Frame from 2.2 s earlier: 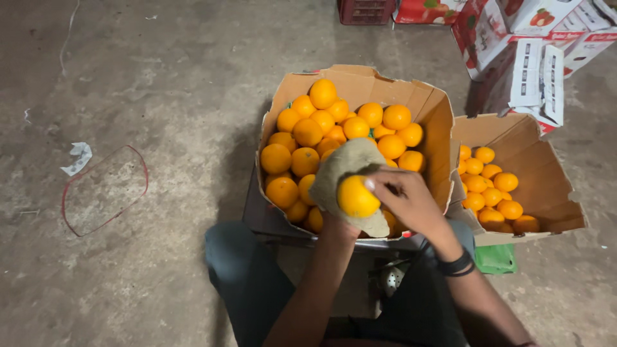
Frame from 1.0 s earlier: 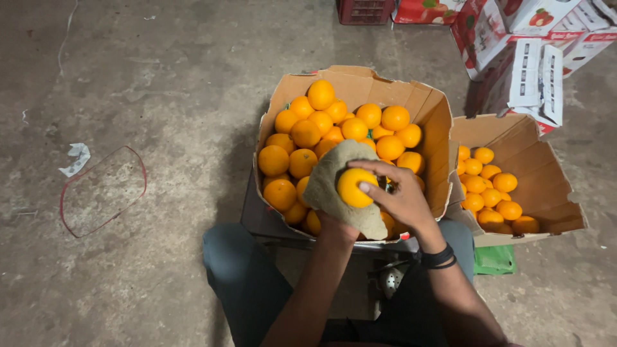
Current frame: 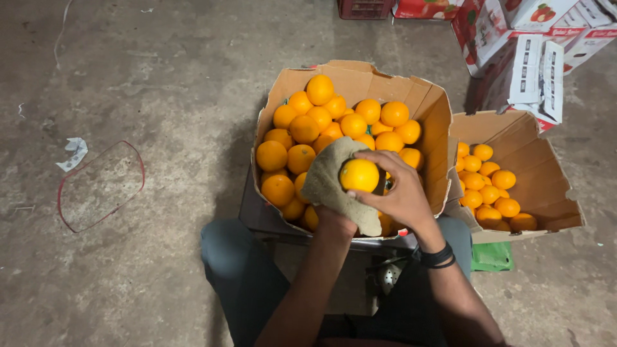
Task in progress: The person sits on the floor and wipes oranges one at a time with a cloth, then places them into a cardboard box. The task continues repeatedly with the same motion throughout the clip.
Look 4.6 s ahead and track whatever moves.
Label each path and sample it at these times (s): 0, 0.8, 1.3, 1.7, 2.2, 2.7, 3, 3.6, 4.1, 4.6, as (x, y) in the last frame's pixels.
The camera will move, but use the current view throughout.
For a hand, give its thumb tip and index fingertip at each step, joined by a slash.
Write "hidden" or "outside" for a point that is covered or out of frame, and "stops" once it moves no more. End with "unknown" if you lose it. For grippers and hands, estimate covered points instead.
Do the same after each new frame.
yellowish orange: (360, 176) (355, 189) (354, 185) (354, 175) (355, 176) (354, 179) (359, 165) (360, 193) (356, 173) (356, 173)
right hand: (353, 193)/(359, 158) (357, 195)/(357, 171) (356, 202)/(363, 174) (351, 198)/(364, 159) (369, 177)/(370, 155) (355, 199)/(362, 162) (373, 168)/(374, 147) (375, 203)/(370, 171) (358, 195)/(366, 157) (350, 194)/(357, 153)

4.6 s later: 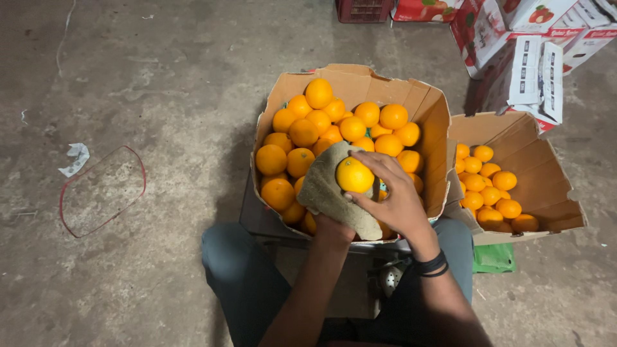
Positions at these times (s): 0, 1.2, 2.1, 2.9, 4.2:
yellowish orange: (355, 175) (350, 185) (358, 196) (350, 177) (349, 183)
right hand: (349, 197)/(355, 156) (347, 206)/(355, 169) (363, 209)/(351, 176) (365, 177)/(369, 152) (354, 199)/(356, 163)

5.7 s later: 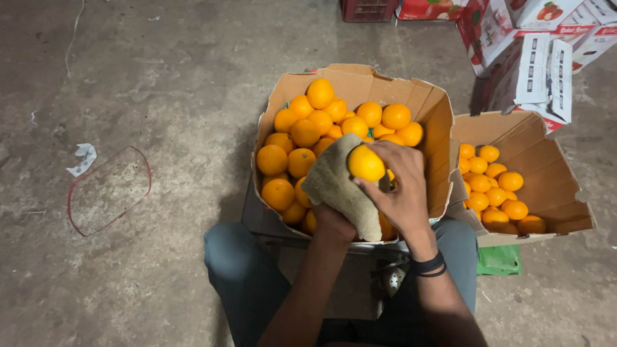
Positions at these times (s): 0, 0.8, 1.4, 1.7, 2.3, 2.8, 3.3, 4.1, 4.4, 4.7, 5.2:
yellowish orange: (366, 165) (359, 176) (356, 177) (352, 182) (352, 177) (356, 178) (367, 170) (355, 179) (361, 168) (358, 178) (348, 171)
right hand: (356, 181)/(371, 146) (358, 193)/(368, 154) (363, 184)/(366, 153) (355, 199)/(355, 167) (350, 197)/(353, 160) (353, 185)/(357, 157) (355, 189)/(366, 154) (353, 196)/(362, 156) (357, 188)/(364, 152) (361, 189)/(365, 153) (353, 194)/(352, 164)

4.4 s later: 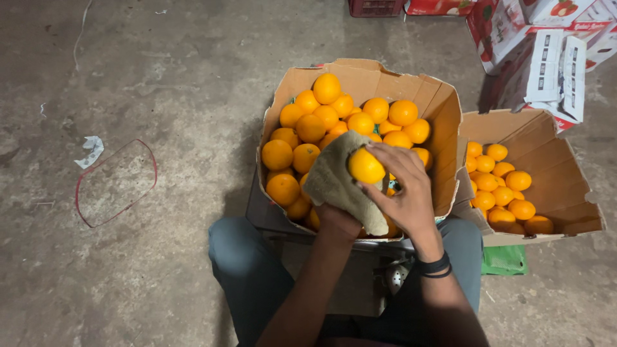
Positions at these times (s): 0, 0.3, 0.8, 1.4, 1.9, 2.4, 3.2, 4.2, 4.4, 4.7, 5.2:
yellowish orange: (367, 166) (364, 176) (354, 169) (365, 161) (366, 163) (541, 143) hidden (508, 200) stops
orange: (361, 124) (361, 124) (361, 124) (361, 124) (361, 124) (359, 125) (357, 126) (351, 182) (361, 191) (355, 175) (352, 186)
right hand: (362, 186)/(370, 150) (367, 187)/(371, 151) (358, 192)/(357, 162) (360, 185)/(368, 155) (360, 183)/(367, 147) (527, 148)/(492, 137) (363, 139)/(343, 118) (357, 204)/(360, 166) (367, 187)/(367, 183) (356, 201)/(359, 158) (350, 183)/(353, 171)

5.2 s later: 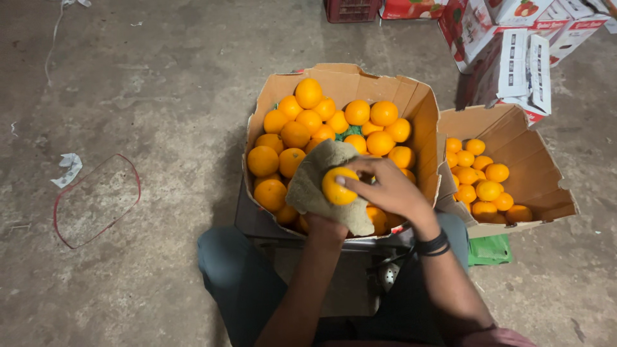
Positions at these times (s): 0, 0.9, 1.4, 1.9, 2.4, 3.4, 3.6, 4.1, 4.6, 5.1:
grey-green wiping cloth: (323, 186) (329, 186) (329, 187) (328, 187) (326, 187) (335, 160) (334, 162) stops
orange: (340, 186) (361, 177) (353, 177) (357, 196) (350, 181) (356, 159) (355, 148) (353, 154) (350, 166) (351, 162)
left hand: (303, 177)/(331, 158) (309, 177)/(330, 159) (309, 177)/(331, 159) (309, 177)/(332, 161) (308, 179)/(328, 157) (321, 142)/(347, 129) (317, 140)/(344, 128) (319, 142)/(342, 126) (324, 143)/(349, 129) (319, 148)/(348, 134)
right hand: (339, 184)/(341, 171) (351, 190)/(355, 160) (361, 171)/(364, 151) (356, 204)/(345, 177) (341, 200)/(343, 160) (367, 165)/(370, 140) (354, 171)/(366, 137) (359, 167)/(365, 142) (361, 160)/(360, 154) (357, 171)/(355, 143)

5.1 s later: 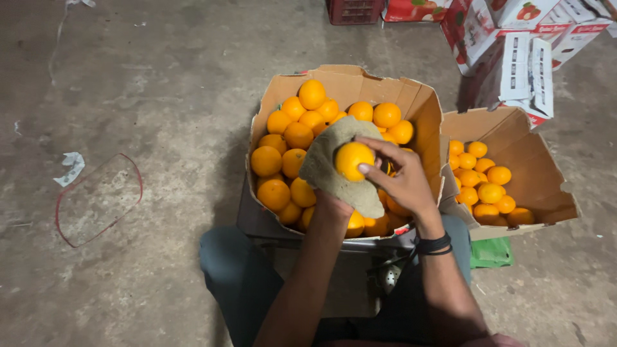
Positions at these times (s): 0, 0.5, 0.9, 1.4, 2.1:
orange: (354, 161) (361, 152) (360, 151) (352, 162) (366, 150)
right hand: (361, 170)/(359, 143) (359, 171)/(373, 138) (383, 149)/(385, 131) (361, 164)/(358, 150) (380, 154)/(391, 132)

